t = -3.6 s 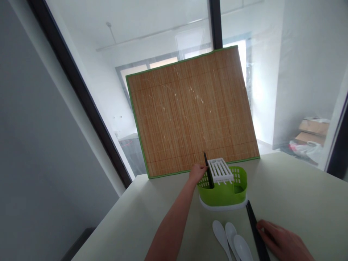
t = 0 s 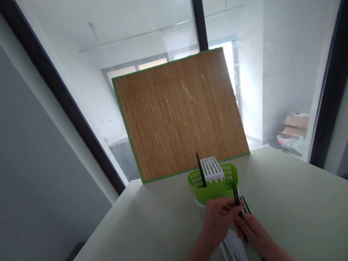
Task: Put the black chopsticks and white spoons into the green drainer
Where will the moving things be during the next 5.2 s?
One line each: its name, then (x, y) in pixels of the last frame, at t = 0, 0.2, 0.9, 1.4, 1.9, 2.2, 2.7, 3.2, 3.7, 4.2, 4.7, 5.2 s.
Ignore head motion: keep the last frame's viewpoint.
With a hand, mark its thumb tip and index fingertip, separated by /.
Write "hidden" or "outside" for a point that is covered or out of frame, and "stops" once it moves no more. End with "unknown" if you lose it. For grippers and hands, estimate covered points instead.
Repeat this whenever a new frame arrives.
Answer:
pair of black chopsticks: (240, 214) (231, 202) (194, 167) (199, 170) stops
pair of black chopsticks: (246, 206) (246, 206) (246, 206) (246, 206) (246, 206) (254, 224) (258, 217) (257, 206) (255, 209) (240, 202) (235, 202) (236, 204)
left hand: (241, 208)/(244, 203) (232, 200)/(235, 197) (193, 160)/(193, 160) (199, 164)/(198, 167) (193, 164)/(192, 163) (186, 191)/(184, 185) (196, 202)/(195, 194) (195, 202)/(196, 196) (198, 201)/(199, 197) (239, 199)/(232, 182) (237, 194)/(237, 189) (235, 196)/(237, 190)
right hand: (236, 217)/(239, 232) (236, 219)/(232, 217) (237, 210)/(235, 211) (237, 209)/(236, 210) (245, 206)/(245, 210) (251, 217)/(254, 218) (277, 231)/(263, 222) (268, 219)/(264, 218) (249, 210)/(243, 210) (238, 207)/(232, 206) (237, 213)/(239, 219) (237, 215)/(240, 222)

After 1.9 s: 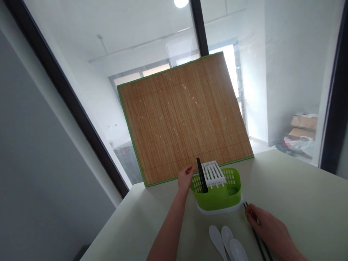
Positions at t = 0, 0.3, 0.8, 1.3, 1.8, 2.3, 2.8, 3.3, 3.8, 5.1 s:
pair of black chopsticks: (258, 233) (257, 233) (265, 225) (263, 213) (258, 217) (243, 210) (238, 210) (238, 212) (184, 163) (197, 175)
left hand: (194, 168)/(193, 167) (188, 195)/(186, 190) (198, 207)/(197, 199) (196, 207)/(198, 201) (199, 206)/(201, 202) (241, 206)/(233, 187) (239, 200)/(239, 195) (237, 202)/(239, 196) (178, 159)/(176, 153) (189, 173)/(188, 170)
right hand: (248, 212)/(249, 216) (255, 224)/(259, 225) (284, 241)/(269, 231) (274, 227)/(270, 226) (252, 218)/(246, 217) (241, 214)/(234, 213) (239, 220)/(242, 226) (240, 222)/(244, 230) (241, 221)/(237, 221) (237, 240)/(230, 228)

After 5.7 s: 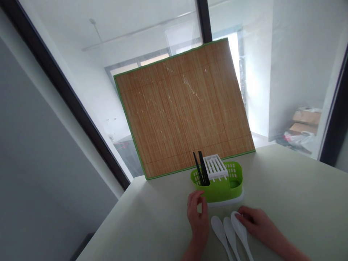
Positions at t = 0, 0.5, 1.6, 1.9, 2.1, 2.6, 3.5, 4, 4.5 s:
white plastic spoon: (241, 233) (234, 213) (193, 166) (196, 171) stops
white plastic spoon: (231, 236) (231, 236) (231, 236) (231, 236) (231, 236) (231, 236) (232, 224) (233, 215) (217, 195)
left hand: (203, 198)/(204, 193) (230, 212)/(230, 204) (188, 160)/(189, 161) (192, 168)/(191, 167) (193, 169)/(192, 170) (194, 170)/(191, 168) (205, 200)/(202, 192) (224, 210)/(224, 205) (206, 192)/(207, 192)
right hand: (237, 214)/(239, 222) (239, 203)/(235, 198) (233, 214)/(227, 210) (233, 216)/(227, 212) (233, 218)/(226, 213) (232, 218)/(226, 214) (232, 206)/(230, 208) (236, 206)/(231, 199) (243, 208)/(238, 202)

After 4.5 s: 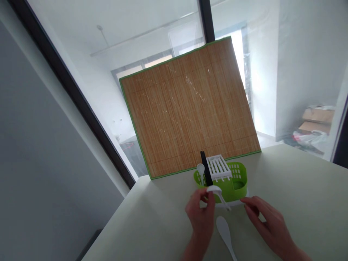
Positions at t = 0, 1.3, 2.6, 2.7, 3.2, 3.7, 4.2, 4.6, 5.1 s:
white plastic spoon: (219, 196) (202, 173) (202, 173) (202, 173) (202, 173) (202, 173) hidden hidden hidden
white plastic spoon: (226, 236) (226, 236) (232, 221) (231, 220) (232, 220) (202, 178) (201, 172) stops
left hand: (209, 192)/(210, 193) (194, 174)/(194, 177) (225, 216)/(225, 204) (223, 218)/(225, 206) (224, 212)/(225, 208) (196, 177)/(196, 174) (196, 167)/(196, 168) (198, 171)/(197, 173) (201, 198)/(199, 205)
right hand: (247, 210)/(242, 204) (234, 224)/(230, 222) (230, 224)/(229, 228) (230, 223)/(231, 229) (229, 221)/(233, 228) (230, 224)/(225, 220) (231, 229)/(227, 230) (232, 230)/(226, 233) (233, 223)/(228, 222)

